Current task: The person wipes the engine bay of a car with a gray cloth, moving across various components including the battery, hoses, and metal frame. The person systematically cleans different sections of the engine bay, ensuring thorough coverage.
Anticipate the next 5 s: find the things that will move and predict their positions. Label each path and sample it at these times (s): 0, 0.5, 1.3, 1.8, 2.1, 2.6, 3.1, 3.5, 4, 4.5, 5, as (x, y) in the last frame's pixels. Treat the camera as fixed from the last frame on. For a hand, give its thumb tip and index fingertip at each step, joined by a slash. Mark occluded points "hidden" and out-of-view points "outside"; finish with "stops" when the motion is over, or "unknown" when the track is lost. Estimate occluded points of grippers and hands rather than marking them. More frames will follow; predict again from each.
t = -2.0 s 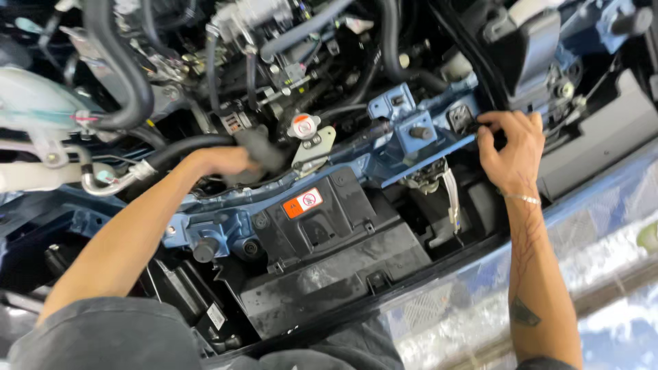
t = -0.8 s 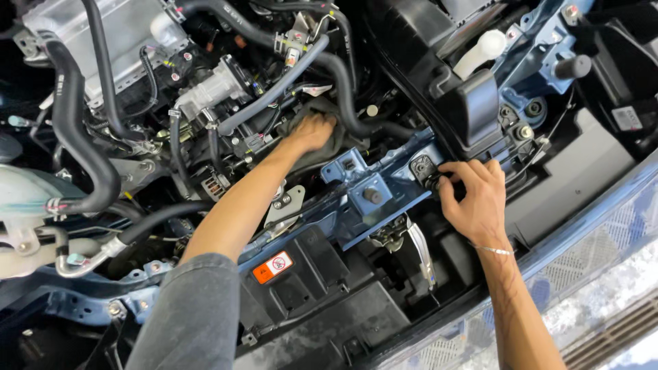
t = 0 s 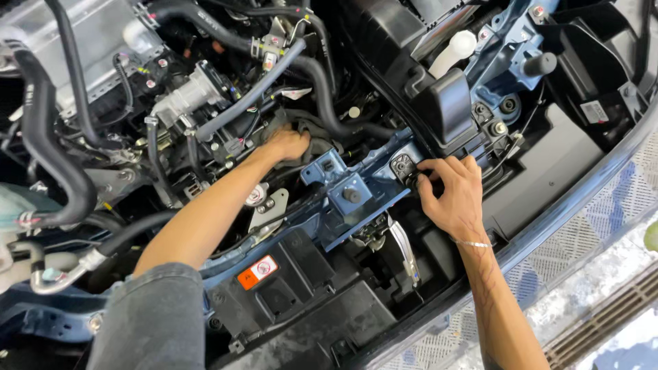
gray cloth: (298, 139) (286, 135) (218, 242) (263, 157) (272, 140) (267, 144) (229, 187) (287, 292) (521, 305) (430, 159) (411, 168)
left hand: (312, 130)/(308, 132) (302, 143)/(292, 143) (156, 285)/(159, 276) (286, 142)/(277, 149) (276, 148)/(273, 153) (286, 137)/(280, 139) (209, 232)/(204, 218) (369, 345)/(351, 303) outside outside/(331, 349) (371, 343)/(353, 308)
right hand: (422, 177)/(421, 168) (422, 175)/(421, 166) (416, 174)/(414, 166) (407, 180)/(405, 172) (407, 183)/(405, 174) (408, 183)/(407, 175) (415, 180)/(413, 169) (363, 343)/(341, 331) (506, 276)/(493, 248) (432, 191)/(413, 172) (420, 202)/(409, 186)

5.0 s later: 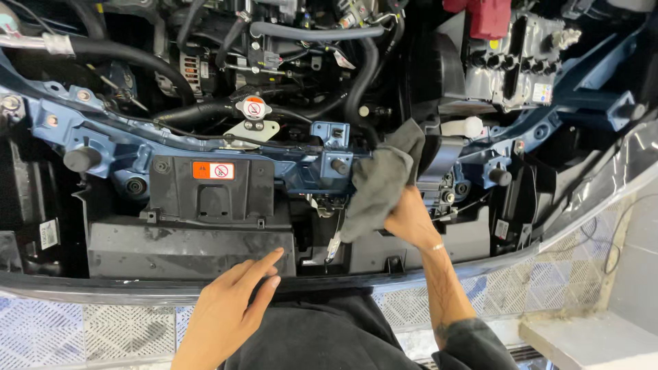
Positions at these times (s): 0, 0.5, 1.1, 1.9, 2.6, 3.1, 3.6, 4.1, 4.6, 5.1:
gray cloth: (380, 183) (345, 186) (364, 141) (406, 178) (394, 167) (357, 170) (358, 182) (345, 176) (330, 167) (376, 282)
left hand: (274, 280)/(278, 249) (271, 271)/(277, 241) (285, 266)/(295, 236) (273, 260)/(280, 234) (321, 279)/(328, 256) (291, 277)/(299, 252) (256, 273)/(263, 247) (288, 286)/(297, 261) (261, 295)/(266, 267) (292, 277)/(287, 240)
right hand: (369, 211)/(370, 194) (335, 219)/(334, 200) (358, 152)/(353, 132) (399, 168)/(402, 150) (391, 176)/(398, 163) (345, 199)/(350, 184) (341, 210)/(348, 190) (311, 201)/(317, 165) (331, 210)/(328, 175) (406, 256)/(392, 227)

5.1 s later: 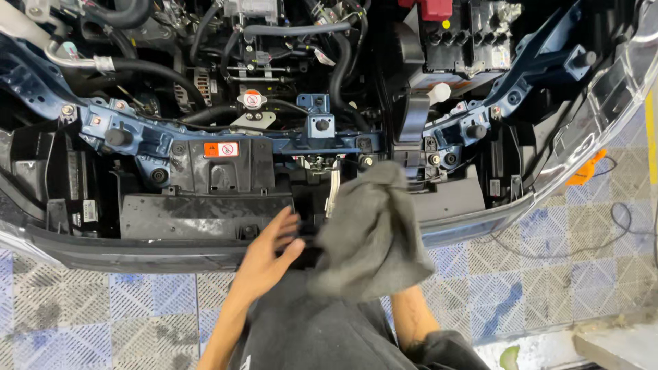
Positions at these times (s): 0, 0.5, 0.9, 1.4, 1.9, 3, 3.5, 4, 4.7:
gray cloth: (372, 236) (285, 209) (291, 163) (284, 159) (281, 167) (266, 189) (257, 202) stops
left hand: (296, 240)/(290, 212) (245, 189)/(232, 164) (305, 113)/(303, 117) (298, 125)/(304, 119) (293, 145)/(294, 133) (295, 153)/(305, 150) (300, 167)/(308, 167) (294, 174)/(305, 179) (293, 167)/(305, 167)
right hand: (395, 206)/(381, 186) (356, 191)/(337, 193) (370, 201)/(349, 205) (349, 190)/(333, 191) (343, 184)/(329, 186) (367, 207)/(357, 202) (354, 210)/(347, 206) (371, 208)/(363, 203) (368, 207)/(360, 200)

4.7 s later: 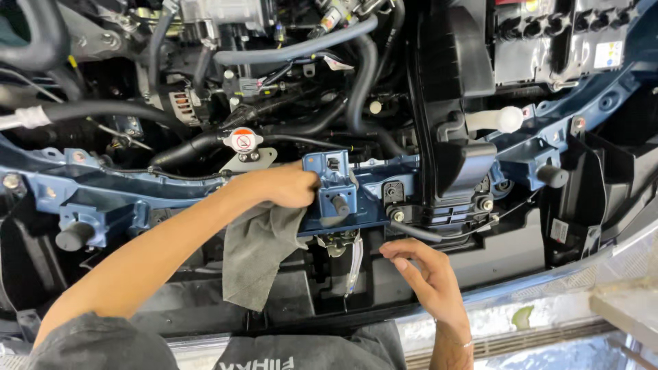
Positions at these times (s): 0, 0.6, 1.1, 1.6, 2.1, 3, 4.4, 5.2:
gray cloth: (259, 245) (317, 314) (507, 216) (443, 207) (315, 202) (271, 209) (212, 196) (271, 215)
left hand: (302, 194)/(317, 188) (311, 339)/(334, 309) (338, 338)/(345, 326) (285, 345)/(292, 338) (215, 330)/(223, 323) (139, 317)/(147, 307) (209, 342)/(214, 329) (188, 342)/(191, 329)
right hand: (397, 262)/(387, 248) (385, 341)/(382, 295) (473, 247)/(485, 213) (380, 174)/(384, 170) (298, 208)/(300, 189) (251, 203)/(230, 202) (205, 230)/(196, 225) (267, 250)/(259, 235)

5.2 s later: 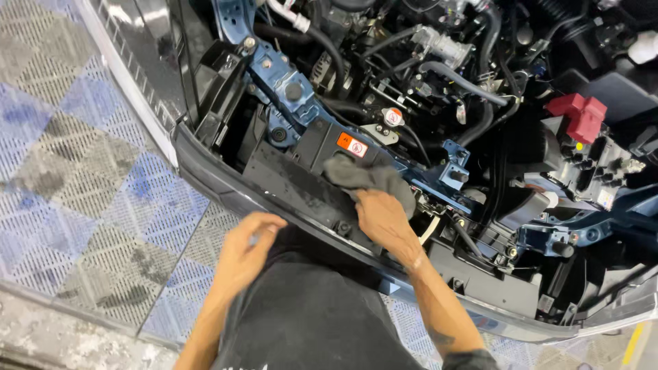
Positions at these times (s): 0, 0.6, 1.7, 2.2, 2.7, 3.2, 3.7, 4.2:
gray cloth: (370, 183) (339, 199) (285, 167) (267, 159) (264, 155) (389, 223) (356, 222) (339, 220)
left hand: (274, 229)/(280, 222) (223, 196)/(231, 189) (191, 182)/(198, 175) (163, 203)/(169, 196) (166, 190)/(171, 182) (252, 211)/(257, 207) (317, 241)/(322, 235) (272, 242)/(277, 236)
right hand: (351, 205)/(347, 194) (341, 237)/(322, 227) (231, 188)/(220, 172) (176, 153)/(171, 143) (170, 148)/(165, 133) (380, 287)/(372, 269) (312, 254)/(306, 239) (270, 226)/(266, 208)

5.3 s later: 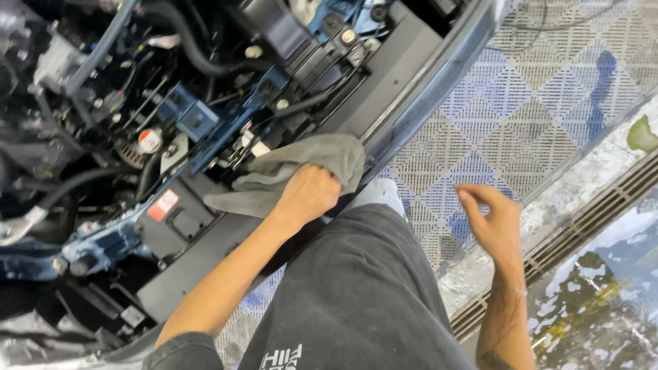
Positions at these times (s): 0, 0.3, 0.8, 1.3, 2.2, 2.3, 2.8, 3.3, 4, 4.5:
gray cloth: (293, 173) (331, 116) (386, 57) (389, 46) (353, 85) (366, 75) (277, 233) (199, 319) (343, 140) (324, 141)
left hand: (339, 186)/(336, 181) (382, 143)/(370, 145) (455, 66)/(447, 68) (458, 61)/(449, 65) (424, 128)/(425, 115) (432, 122)/(429, 115) (228, 296)/(223, 277) outside/(184, 351) (323, 249)/(315, 234) (299, 242)/(295, 229)
right hand: (456, 189)/(455, 179) (440, 189)/(440, 178) (459, 184)/(458, 176) (467, 190)/(467, 183) (459, 102)/(455, 86) (455, 92)/(449, 77) (350, 162)/(338, 148) (264, 313)/(220, 309) (320, 162)/(314, 145) (314, 167)/(296, 145)

